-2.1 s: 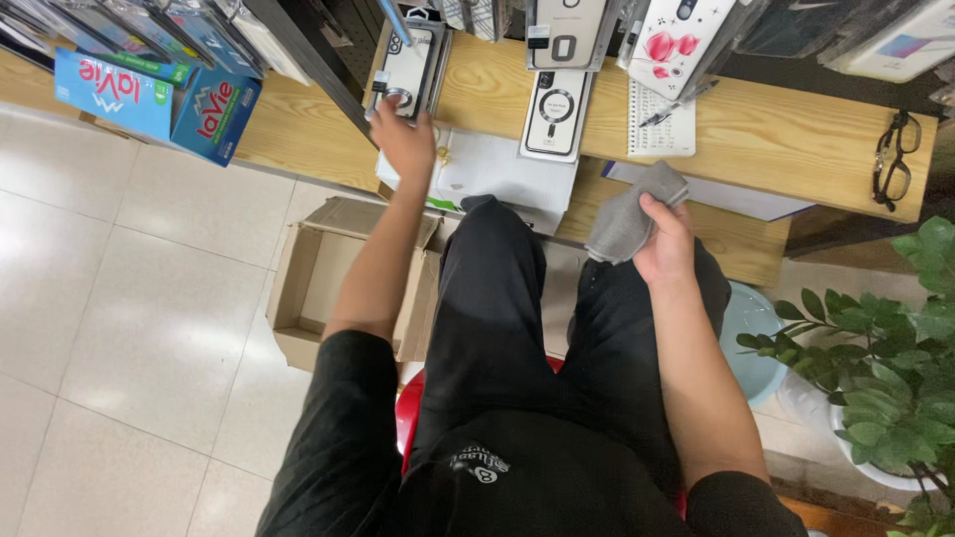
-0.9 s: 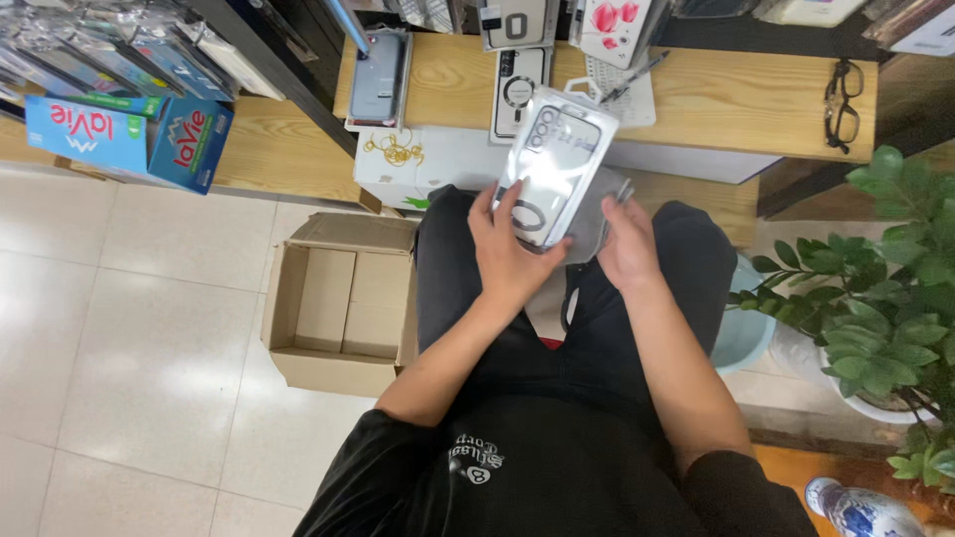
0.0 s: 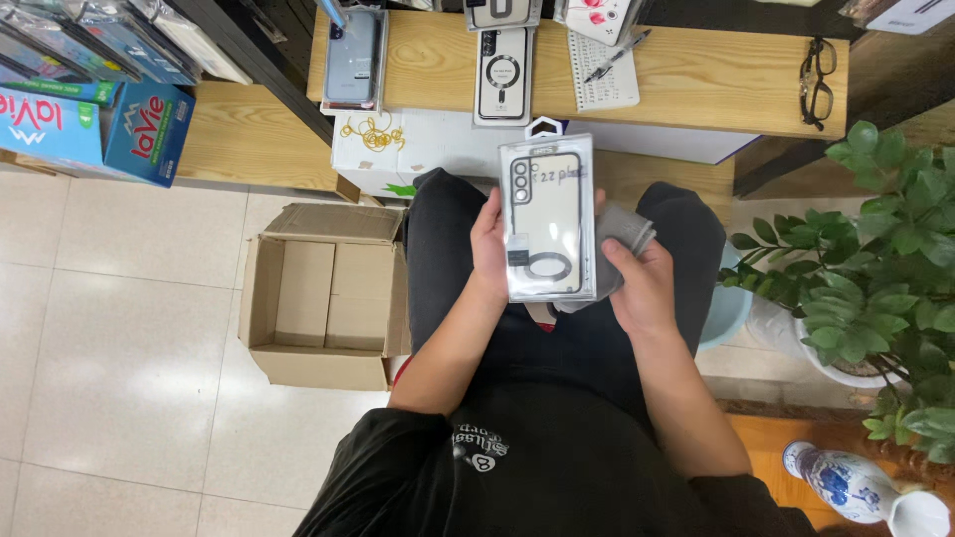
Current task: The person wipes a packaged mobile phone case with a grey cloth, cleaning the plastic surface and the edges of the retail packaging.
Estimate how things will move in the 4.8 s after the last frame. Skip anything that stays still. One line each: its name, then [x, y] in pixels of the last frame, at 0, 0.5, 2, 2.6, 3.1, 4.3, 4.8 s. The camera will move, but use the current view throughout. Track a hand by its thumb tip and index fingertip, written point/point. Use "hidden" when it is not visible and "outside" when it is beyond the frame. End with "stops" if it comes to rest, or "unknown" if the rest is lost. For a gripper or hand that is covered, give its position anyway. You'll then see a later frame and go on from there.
packaged clear phone case: [548, 219] [544, 237] [567, 260] [567, 256] [554, 266] [523, 214] [541, 199]
grey cloth: [618, 246] [641, 227] [562, 232] [558, 289] [577, 219] [582, 271] [579, 276]
left hand: [508, 186]/[563, 170] [495, 215]/[560, 196] [502, 200]/[580, 203] [515, 218]/[590, 228] [524, 233]/[564, 200] [507, 185]/[487, 154] [570, 268]/[497, 142]
right hand: [601, 237]/[603, 224] [635, 232]/[653, 218] [512, 283]/[522, 223] [534, 322]/[522, 285] [540, 260]/[564, 203] [603, 251]/[594, 242] [588, 251]/[581, 244]

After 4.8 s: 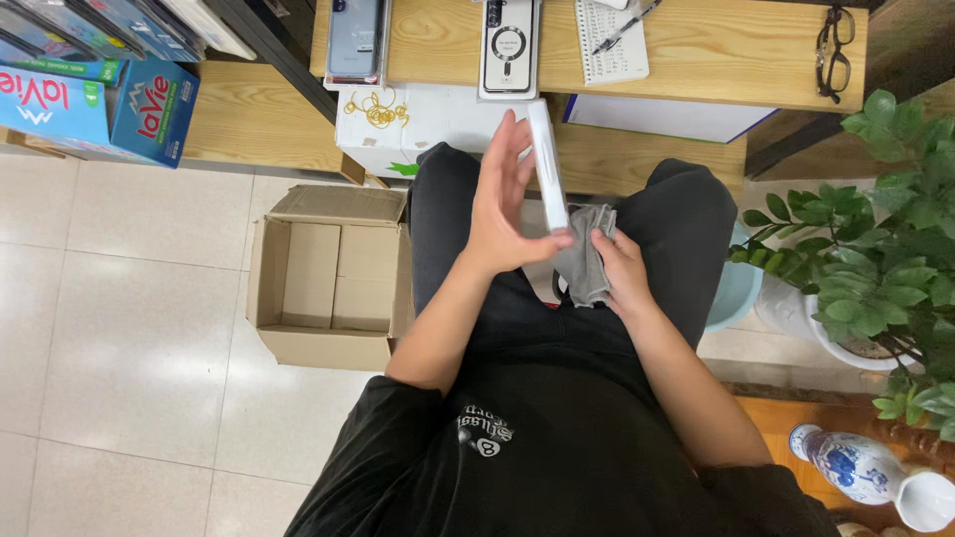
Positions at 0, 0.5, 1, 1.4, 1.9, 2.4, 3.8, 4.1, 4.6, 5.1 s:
packaged clear phone case: [549, 172] [568, 202] [561, 296] [558, 330] [562, 353] [547, 266] [506, 255] [504, 211] [519, 187] [543, 108]
grey cloth: [586, 257] [590, 256] [650, 271] [640, 304] [645, 319] [662, 269] [606, 254] [589, 229] [603, 191] [604, 109]
left hand: [578, 242]/[504, 112] [584, 279]/[548, 177] [498, 293]/[519, 208] [494, 312]/[528, 251] [499, 320]/[538, 270] [580, 336]/[557, 227] [575, 287]/[575, 245] [571, 238]/[546, 185] [581, 210]/[573, 152] [591, 138]/[562, 42]
right hand: [596, 231]/[589, 224] [594, 233]/[587, 227] [624, 274]/[639, 204] [598, 299]/[618, 259] [599, 316]/[612, 277] [696, 224]/[683, 212] [596, 236]/[620, 194] [585, 206]/[606, 168] [596, 156]/[625, 133] [600, 79]/[599, 73]

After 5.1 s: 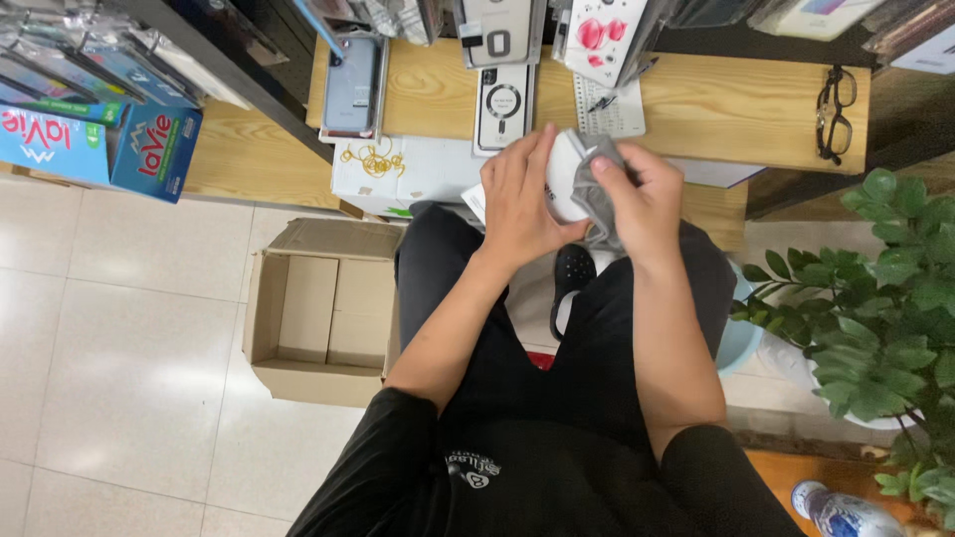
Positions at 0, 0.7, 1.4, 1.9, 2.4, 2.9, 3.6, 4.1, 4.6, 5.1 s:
packaged clear phone case: [537, 185] [531, 182] [536, 196] [541, 175] [538, 131] [548, 131] [532, 129] [527, 122] [543, 118] [557, 162]
grey cloth: [600, 186] [600, 192] [594, 192] [601, 165] [606, 132] [617, 126] [600, 133] [588, 139] [603, 139] [584, 139]
left hand: [586, 210]/[555, 129] [567, 214]/[560, 135] [572, 223]/[563, 147] [585, 196]/[568, 110] [579, 163]/[558, 70] [594, 167]/[575, 73] [568, 164]/[551, 71] [570, 144]/[518, 63] [573, 155]/[526, 66] [533, 185]/[591, 116]
right hand: [595, 158]/[594, 151] [589, 174]/[600, 178] [586, 175]/[592, 174] [596, 132]/[606, 141] [594, 108]/[600, 111] [608, 97]/[616, 114] [589, 107]/[597, 116] [584, 111]/[586, 105] [610, 121]/[608, 122] [585, 125]/[587, 111]

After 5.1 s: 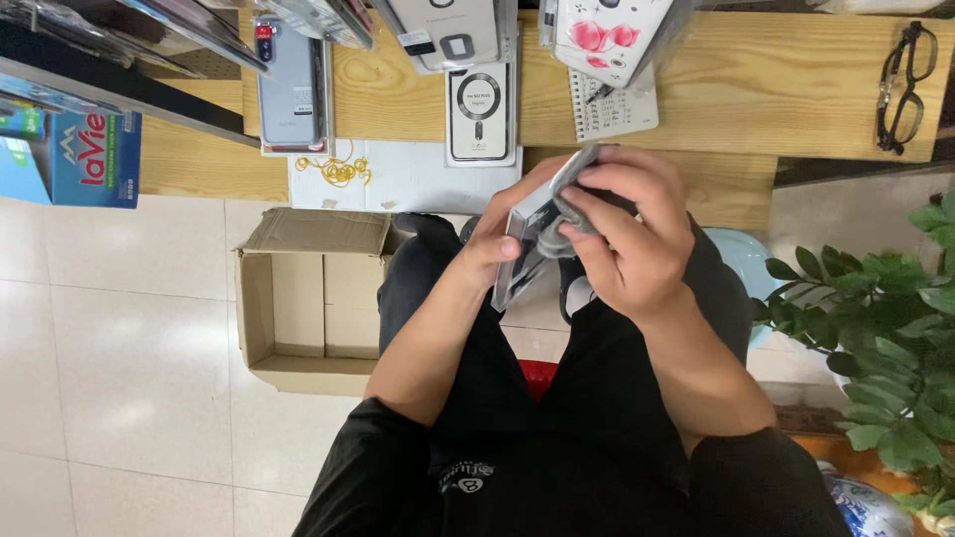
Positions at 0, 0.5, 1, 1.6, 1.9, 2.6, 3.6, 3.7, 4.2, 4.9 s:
packaged clear phone case: [537, 227] [542, 226] [539, 237] [537, 242] [526, 238] [471, 200] [548, 231] [551, 229] [465, 188] [539, 232]
grey cloth: [566, 231] [560, 235] [610, 198] [613, 211] [626, 203] [664, 135] [556, 200] [569, 195] [485, 260] [551, 203]
left hand: [507, 264]/[581, 158] [512, 265]/[572, 148] [501, 248]/[573, 160] [501, 257]/[572, 196] [457, 217]/[564, 161] [388, 176]/[495, 106] [489, 180]/[555, 171] [495, 183]/[562, 178] [386, 170]/[485, 104] [495, 207]/[547, 172]
right hand: [567, 215]/[570, 188] [553, 231]/[554, 204] [613, 172]/[611, 159] [609, 192]/[601, 175] [629, 166]/[618, 157] [791, 112]/[704, 61] [544, 288]/[519, 183] [530, 256]/[520, 175] [444, 313]/[430, 255] [513, 268]/[528, 174]

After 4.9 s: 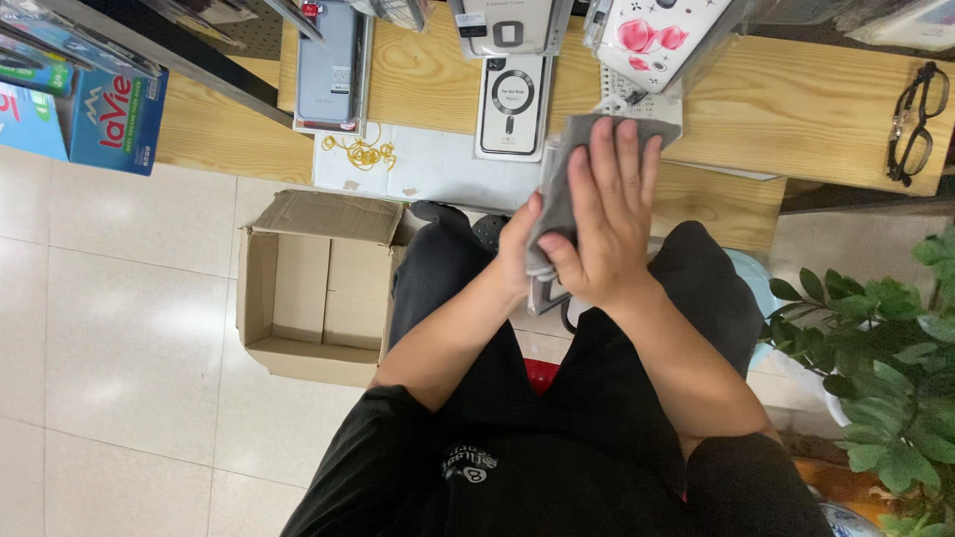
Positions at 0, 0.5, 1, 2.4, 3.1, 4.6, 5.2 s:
packaged clear phone case: [567, 216] [452, 132] [507, 146] [525, 157] [459, 121] [460, 164] [454, 160]
grey cloth: [589, 182] [502, 228] [599, 200] [564, 204] [556, 216] [542, 175] [540, 168]
left hand: [527, 188]/[579, 160] [379, 131]/[460, 56] [443, 107]/[462, 74] [462, 126]/[479, 85] [395, 138]/[493, 49] [395, 161]/[473, 108] [399, 159]/[461, 111]
right hand: [545, 243]/[569, 152] [466, 274]/[457, 231] [631, 185]/[606, 157] [590, 188]/[600, 138] [572, 190]/[562, 167] [547, 200]/[529, 179] [549, 194]/[531, 170]

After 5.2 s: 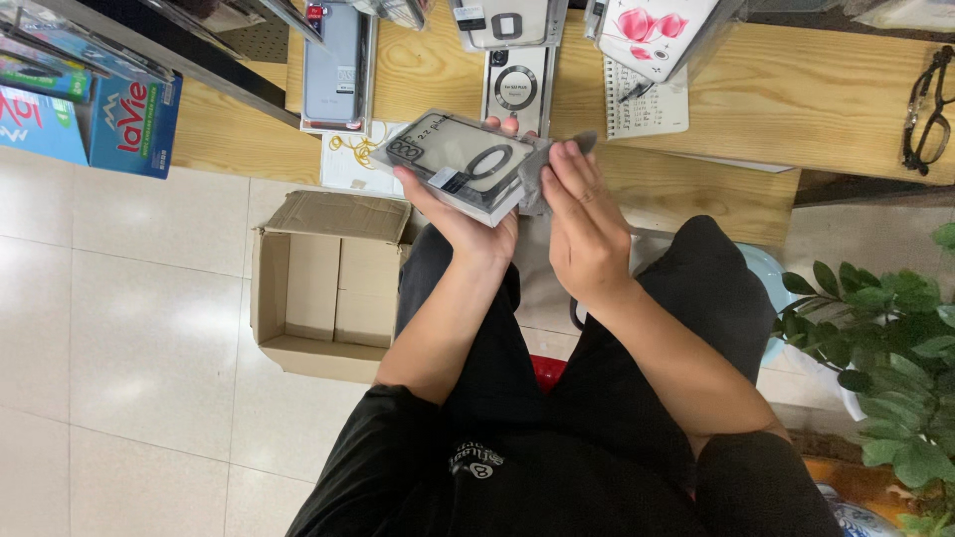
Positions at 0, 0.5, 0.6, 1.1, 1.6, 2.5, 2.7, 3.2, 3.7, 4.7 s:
packaged clear phone case: [460, 164] [460, 157] [466, 155] [554, 169] [514, 155] [544, 166] [588, 160] [555, 193] [536, 178] [589, 221]
grey cloth: [543, 172] [521, 234] [551, 238] [586, 208] [538, 245] [566, 276] [614, 274] [665, 273] [697, 265] [599, 215]
left hand: [405, 164]/[466, 116] [423, 163]/[482, 122] [445, 151]/[453, 120] [559, 207]/[512, 122] [507, 173]/[471, 108] [552, 160]/[509, 98] [556, 176]/[501, 108] [493, 140]/[577, 123] [478, 133]/[562, 113] [543, 177]/[606, 180]
right hand: [552, 197]/[535, 173] [544, 248]/[530, 233] [577, 236]/[569, 213] [615, 205]/[617, 169] [569, 237]/[553, 216] [578, 272]/[587, 246] [627, 258]/[648, 236] [707, 261]/[725, 231] [807, 235]/[778, 175] [526, 287]/[555, 194]

